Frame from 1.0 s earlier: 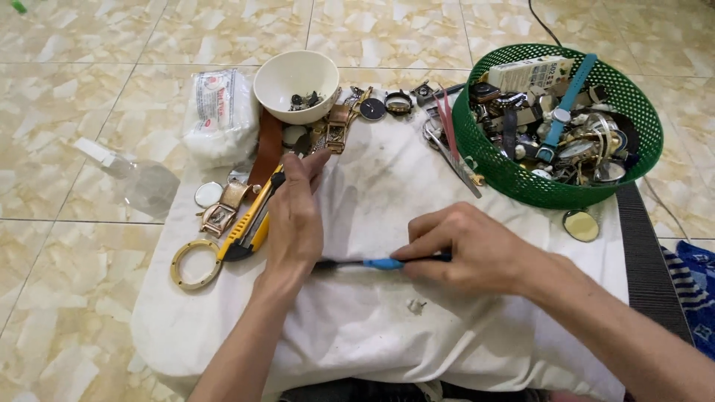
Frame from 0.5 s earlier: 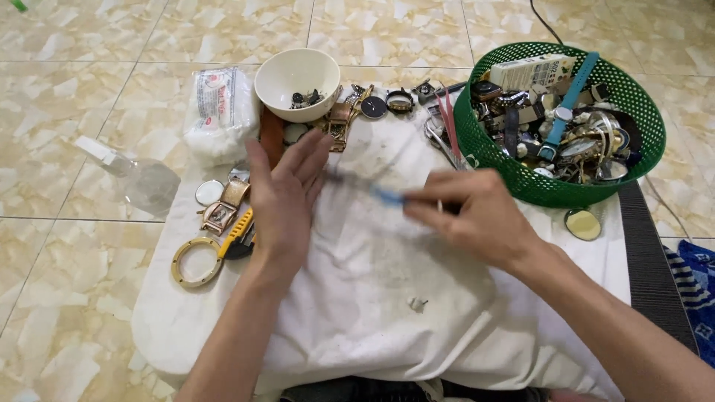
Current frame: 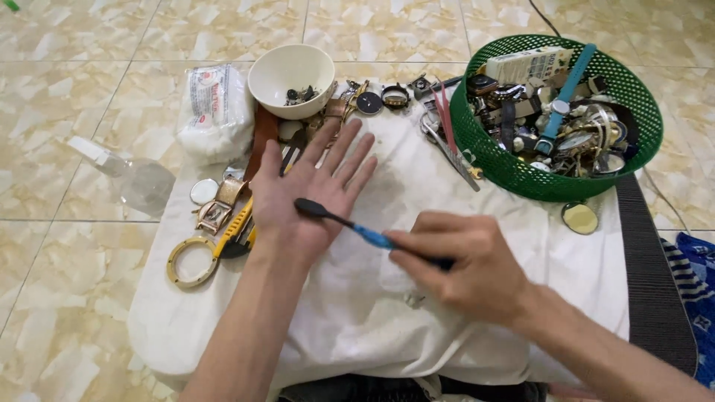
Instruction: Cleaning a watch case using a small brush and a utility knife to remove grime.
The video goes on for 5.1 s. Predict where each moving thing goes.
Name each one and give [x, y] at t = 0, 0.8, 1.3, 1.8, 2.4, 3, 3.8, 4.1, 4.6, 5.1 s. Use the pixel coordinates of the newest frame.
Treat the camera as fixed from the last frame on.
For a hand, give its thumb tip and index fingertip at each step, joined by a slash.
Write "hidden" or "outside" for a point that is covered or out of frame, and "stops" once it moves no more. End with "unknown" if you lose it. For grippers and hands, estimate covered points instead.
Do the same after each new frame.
blue and black toothbrush: [374, 237] [359, 237] [382, 196] [404, 169] [400, 204] [388, 190] [419, 183] [434, 160] [407, 157] [336, 144]
left hand: [264, 138]/[329, 116] [276, 128]/[340, 104] [290, 138]/[351, 112] [326, 138]/[342, 130] [308, 130]/[344, 141] [298, 123]/[343, 141] [300, 123]/[345, 140] [321, 136]/[355, 153] [395, 156]/[377, 156] [345, 151]/[336, 138]
right hand: [393, 258]/[383, 242] [380, 262]/[365, 253] [404, 218]/[387, 199] [429, 181]/[418, 172] [422, 223]/[404, 213] [397, 219]/[390, 214] [436, 196]/[430, 188] [448, 173]/[448, 169] [425, 192]/[411, 160] [454, 182]/[449, 177]

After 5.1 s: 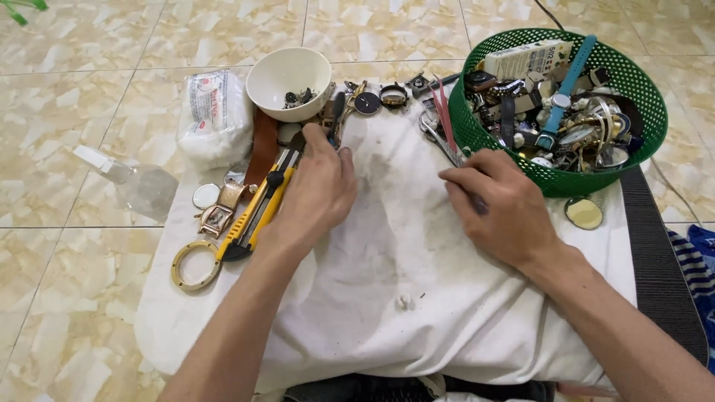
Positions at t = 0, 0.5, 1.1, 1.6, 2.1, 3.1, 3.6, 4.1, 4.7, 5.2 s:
blue and black toothbrush: [330, 147] [338, 152] [325, 153] [337, 156] [354, 166] [368, 167] [370, 173] [360, 163] [366, 168] [376, 186]
left hand: [339, 154]/[330, 141] [346, 153]/[340, 133] [343, 143]/[345, 133] [355, 152]/[370, 139] [371, 166]/[382, 152] [387, 172]/[401, 158] [389, 178]/[410, 164] [377, 161]/[389, 150] [384, 175]/[401, 165] [395, 193]/[411, 178]
right hand: [450, 181]/[444, 177] [474, 188]/[467, 185] [493, 191]/[485, 182] [494, 191]/[485, 182] [501, 186]/[494, 173] [503, 195]/[497, 184] [494, 182]/[482, 166] [460, 170]/[449, 158] [501, 152]/[486, 147] [504, 154]/[495, 145]

